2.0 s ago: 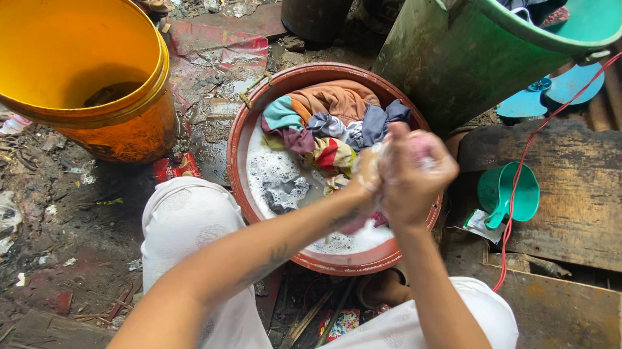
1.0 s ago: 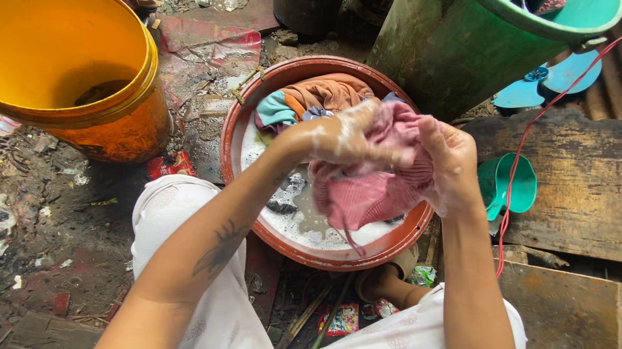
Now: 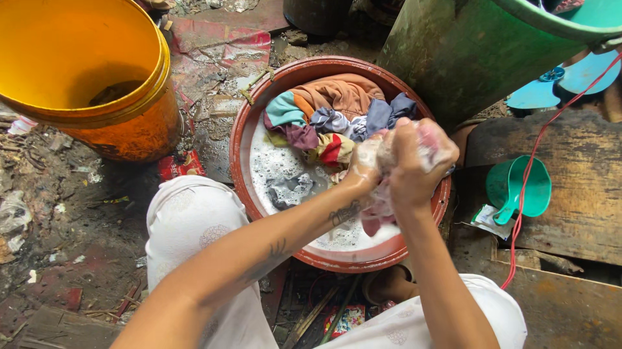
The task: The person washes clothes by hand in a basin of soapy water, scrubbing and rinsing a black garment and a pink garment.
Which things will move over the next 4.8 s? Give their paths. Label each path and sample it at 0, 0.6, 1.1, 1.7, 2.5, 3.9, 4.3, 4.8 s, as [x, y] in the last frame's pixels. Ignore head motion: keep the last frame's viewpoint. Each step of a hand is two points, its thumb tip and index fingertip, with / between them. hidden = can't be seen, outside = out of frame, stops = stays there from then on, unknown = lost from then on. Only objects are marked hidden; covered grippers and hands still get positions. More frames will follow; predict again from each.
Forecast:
pink ribbed garment: [394, 174] [386, 151] [381, 186] [376, 184] [364, 121] [369, 140] [357, 123] [400, 187]
left hand: [389, 138]/[399, 144] [409, 112]/[410, 118] [379, 138]/[386, 160] [373, 152]/[385, 165] [339, 38]/[361, 59] [385, 89]/[384, 91] [319, 23]/[323, 50] [383, 145]/[391, 157]
right hand: [411, 121]/[411, 148] [417, 138]/[410, 130] [386, 115]/[384, 138] [392, 127]/[397, 156] [412, 133]/[406, 138] [383, 158]/[383, 150] [401, 151]/[394, 138] [415, 116]/[406, 147]

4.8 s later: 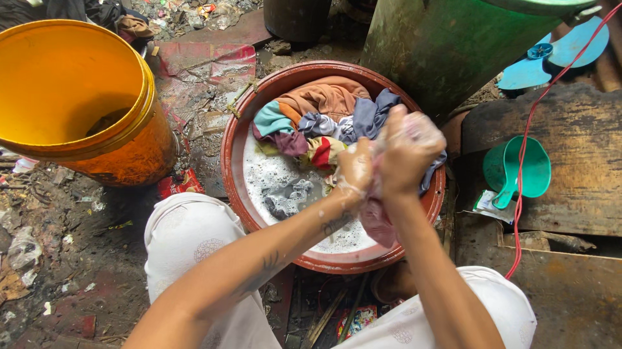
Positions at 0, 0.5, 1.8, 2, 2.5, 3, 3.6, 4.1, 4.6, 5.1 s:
pink ribbed garment: [391, 179] [349, 165] [380, 134] [385, 139] [342, 143] [372, 175] [358, 129] [316, 196] [318, 219] [342, 171]
left hand: [371, 140]/[381, 151] [376, 160]/[376, 142] [349, 119]/[350, 96] [358, 140]/[365, 102] [319, 54]/[334, 63] [370, 126]/[375, 141] [323, 65]/[311, 87] [315, 130]/[303, 126] [301, 227]/[308, 208] [322, 189]/[329, 167]
right hand: [392, 108]/[387, 139] [385, 125]/[381, 135] [459, 106]/[454, 124] [453, 107]/[441, 124] [395, 138]/[385, 134] [379, 109]/[379, 132] [427, 111]/[411, 118] [345, 202]/[348, 197] [328, 246]/[329, 241] [368, 152]/[368, 152]

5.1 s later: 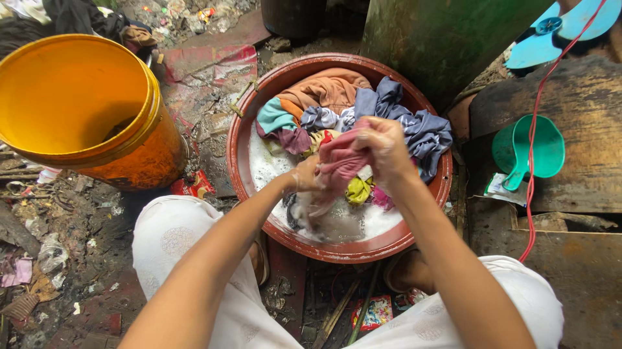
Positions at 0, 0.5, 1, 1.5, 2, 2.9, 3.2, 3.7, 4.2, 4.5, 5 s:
pink ribbed garment: [340, 163] [354, 135] [365, 132] [357, 132] [350, 140] [350, 147] [341, 168] [417, 117] outside hidden hidden
left hand: [324, 182]/[331, 160] [365, 131]/[372, 125] [346, 105]/[354, 106] [368, 122]/[369, 109] [377, 130]/[370, 125] [367, 132]/[362, 144] [353, 144]/[351, 151] [405, 80]/[404, 100] [353, 131]/[345, 134] [316, 172]/[313, 159] [283, 190]/[288, 182]
right hand: [360, 142]/[360, 141] [387, 127]/[353, 132] [398, 103]/[369, 105] [383, 114]/[346, 116] [333, 177]/[326, 152] [327, 184]/[335, 182] [330, 196]/[334, 190] [458, 93]/[435, 105] [402, 147]/[394, 144] [377, 184]/[375, 171] [371, 184]/[367, 162]

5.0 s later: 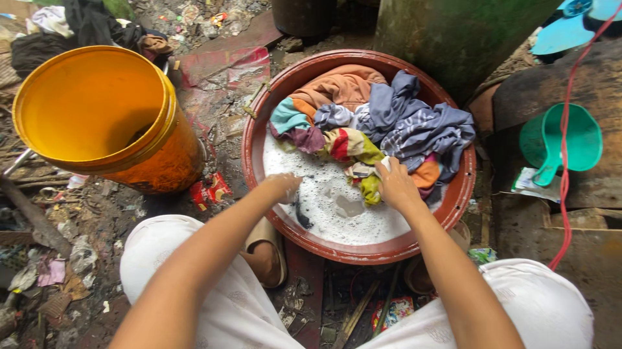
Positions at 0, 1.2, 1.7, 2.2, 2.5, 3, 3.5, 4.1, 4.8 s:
black garment: [299, 208] [325, 170] [331, 166] [350, 177] [348, 158] [327, 156] [329, 174] [341, 176] [338, 178]
white soap bar: [385, 164] hidden hidden [455, 156] [431, 159] [396, 164] [366, 167] [375, 162] [380, 162]
left hand: [290, 194]/[295, 185] [343, 77]/[347, 73] [277, 79]/[275, 59] [295, 158]/[294, 133] [307, 105]/[313, 111] [338, 98]/[349, 104] [347, 118]/[339, 105] [364, 157]/[358, 148] [366, 144]/[364, 150]
right hand: [380, 186]/[375, 163] [345, 181]/[348, 168] [418, 127]/[414, 122] [454, 113]/[453, 113] [446, 110]/[448, 112] [330, 164]/[345, 157] [371, 138]/[366, 141] [382, 136]/[378, 144] [386, 133]/[380, 143]

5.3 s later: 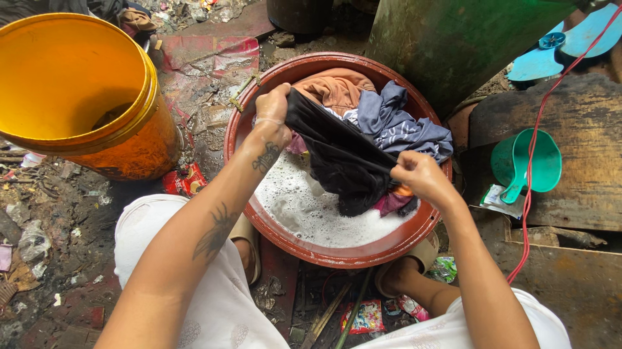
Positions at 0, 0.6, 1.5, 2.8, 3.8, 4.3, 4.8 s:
black garment: [345, 157] [350, 167] [393, 130] [382, 162] [393, 110] [390, 118] [346, 147]
left hand: [295, 88]/[301, 94] [344, 115]/[345, 121] [365, 132]/[376, 120] [424, 191]/[444, 177] [332, 148]/[334, 152] [292, 117]/[298, 113] [272, 87]/[279, 90]
right hand: [393, 169]/[404, 175] [383, 150]/[380, 150] [410, 97]/[388, 91] [402, 137]/[391, 125] [445, 77]/[410, 57] [467, 86]/[420, 67] [422, 141]/[408, 145]

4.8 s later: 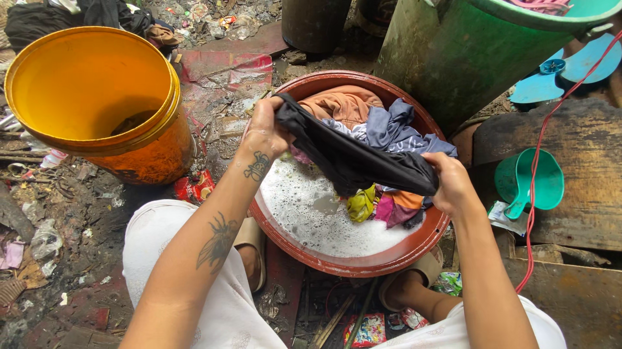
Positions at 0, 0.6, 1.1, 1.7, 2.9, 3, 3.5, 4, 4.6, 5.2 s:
black garment: [355, 157] [372, 178] [361, 132] [387, 116] [381, 168] [384, 167] [377, 172] [369, 172] [353, 151] [343, 118]
left hand: [289, 99]/[295, 102] [402, 182]/[405, 177] [346, 129]/[338, 104] [369, 147]/[384, 86] [365, 203]/[358, 165] [364, 195]/[359, 160] [382, 147]/[390, 153] [374, 140]/[382, 144] [289, 128]/[297, 132] [345, 126]/[362, 130]
right hand: [428, 154]/[414, 158] [360, 163]/[344, 157] [416, 129]/[414, 129] [411, 126]/[409, 122] [349, 152]/[351, 146] [353, 154]/[357, 145] [360, 170]/[357, 161] [366, 157]/[359, 146] [422, 134]/[408, 124] [372, 169]/[367, 160]

